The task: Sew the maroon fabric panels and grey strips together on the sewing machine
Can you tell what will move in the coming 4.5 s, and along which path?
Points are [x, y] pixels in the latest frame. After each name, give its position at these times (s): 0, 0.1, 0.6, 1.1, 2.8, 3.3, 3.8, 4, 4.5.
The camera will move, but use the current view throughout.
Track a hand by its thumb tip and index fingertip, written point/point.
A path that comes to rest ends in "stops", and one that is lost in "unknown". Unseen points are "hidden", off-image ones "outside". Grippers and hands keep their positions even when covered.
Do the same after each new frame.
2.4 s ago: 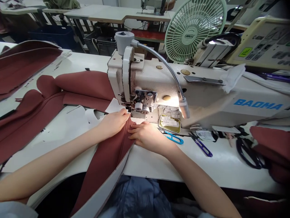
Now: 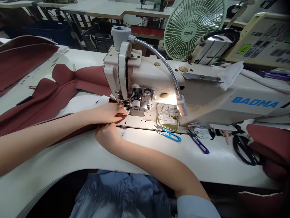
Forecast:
maroon fabric cover with grey strips: [68, 90] [68, 90] [68, 89] [64, 90] [65, 90] [62, 90] [60, 88] stops
left hand: [121, 116]/[123, 117] [121, 115]/[125, 118] [125, 113]/[124, 117] [123, 115]/[123, 117] [125, 116]/[126, 116] [120, 117]/[124, 118] [119, 120]/[121, 122] [120, 121]/[121, 123] [119, 118]/[121, 121]
right hand: [105, 129]/[104, 126] [105, 129]/[103, 127] [109, 128]/[105, 126] [114, 130]/[111, 126] [102, 140]/[101, 135] [116, 142]/[113, 134] [121, 137]/[117, 129] [121, 137]/[117, 129] [125, 132]/[120, 124]

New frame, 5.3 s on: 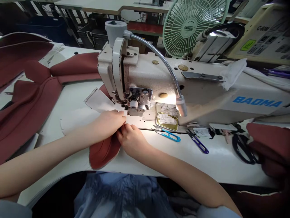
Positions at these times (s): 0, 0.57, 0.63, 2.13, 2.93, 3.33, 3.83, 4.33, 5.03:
maroon fabric cover with grey strips: [52, 86] [54, 83] [54, 84] [70, 80] [74, 77] [74, 75] [75, 73] [73, 71] [68, 68]
left hand: [117, 121]/[119, 124] [116, 126]/[116, 126] [117, 129]/[117, 125] [117, 117]/[120, 119] [118, 117]/[121, 119] [119, 114]/[124, 115] [119, 113]/[122, 116] [121, 109]/[122, 113] [122, 109]/[122, 114]
right hand: [123, 137]/[120, 131] [124, 139]/[119, 134] [124, 141]/[119, 135] [121, 128]/[119, 123] [124, 126]/[122, 128] [127, 124]/[123, 120] [129, 119]/[125, 116] [129, 119]/[125, 113] [129, 118]/[125, 113]

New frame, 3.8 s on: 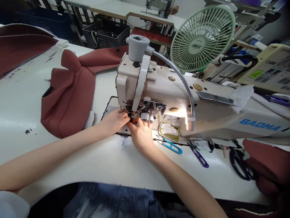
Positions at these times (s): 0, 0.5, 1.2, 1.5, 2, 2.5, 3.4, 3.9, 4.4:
maroon fabric cover with grey strips: [82, 76] [81, 74] [76, 70] [69, 69] [68, 75] [31, 163] [28, 158] [31, 155] [45, 128]
left hand: [122, 120]/[125, 123] [125, 115]/[125, 120] [125, 116]/[125, 121] [96, 107]/[110, 109] [64, 100]/[64, 100] [82, 101]/[92, 116] [94, 133]/[104, 130] [96, 125]/[107, 127] [109, 123]/[116, 123]
right hand: [132, 127]/[128, 123] [133, 127]/[128, 121] [133, 126]/[128, 120] [132, 127]/[128, 121] [131, 128]/[128, 122] [127, 132]/[122, 127] [102, 147]/[100, 138] [101, 145]/[97, 139] [117, 138]/[112, 134]

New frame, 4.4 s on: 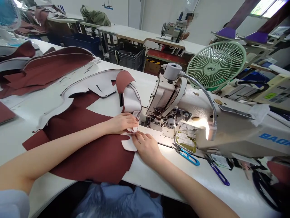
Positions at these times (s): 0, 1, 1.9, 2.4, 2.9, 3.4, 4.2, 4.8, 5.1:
maroon fabric cover with grey strips: [86, 124] [103, 115] [104, 115] [105, 115] [106, 115] [111, 123] [112, 117] [114, 113] [115, 110]
left hand: [132, 127]/[138, 127] [142, 119]/[146, 121] [143, 122]/[146, 125] [143, 122]/[146, 125] [140, 118]/[146, 119] [141, 129]/[148, 129] [144, 128]/[149, 128] [143, 126]/[148, 127] [142, 124]/[148, 125]
right hand: [138, 141]/[133, 137] [149, 134]/[143, 127] [149, 137]/[143, 130] [147, 138]/[142, 130] [149, 137]/[143, 129] [147, 140]/[143, 134] [145, 138]/[143, 132] [145, 136]/[142, 131] [145, 139]/[142, 133]

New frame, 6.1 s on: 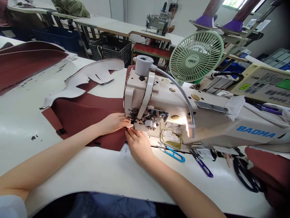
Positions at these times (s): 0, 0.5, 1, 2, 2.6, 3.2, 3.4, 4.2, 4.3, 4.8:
maroon fabric cover with grey strips: [94, 111] [96, 110] [96, 110] [98, 110] [99, 109] [101, 108] [103, 108] [104, 109] [98, 112] [64, 185]
left hand: [127, 125]/[130, 126] [129, 125]/[131, 126] [129, 125]/[131, 127] [128, 125]/[127, 127] [127, 126]/[127, 130] [127, 124]/[126, 127] [126, 123]/[127, 126] [103, 108]/[106, 101] [92, 117]/[92, 105] outside
right hand: [128, 138]/[126, 131] [129, 137]/[125, 130] [127, 137]/[125, 133] [128, 136]/[125, 131] [126, 139]/[123, 132] [126, 138]/[125, 128] [126, 137]/[125, 128] [127, 135]/[123, 130] [127, 135]/[123, 133] [122, 140]/[122, 139]

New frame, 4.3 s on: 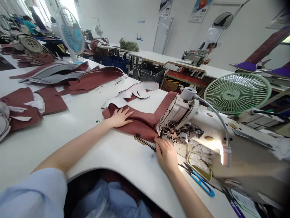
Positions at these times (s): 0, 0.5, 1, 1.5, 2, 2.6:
maroon fabric cover with grey strips: [138, 119] [105, 163] [105, 164] [107, 161] [106, 155] [106, 157]
left hand: [132, 121]/[133, 112] [63, 135]/[74, 128] [120, 93]/[118, 96] [125, 93]/[127, 83] [124, 98]/[132, 75] [114, 80]/[104, 59]
right hand: [157, 144]/[153, 141] [153, 146]/[151, 146] [132, 144]/[131, 130] [143, 125]/[136, 131] [136, 110]/[136, 112] [139, 109]/[142, 113]

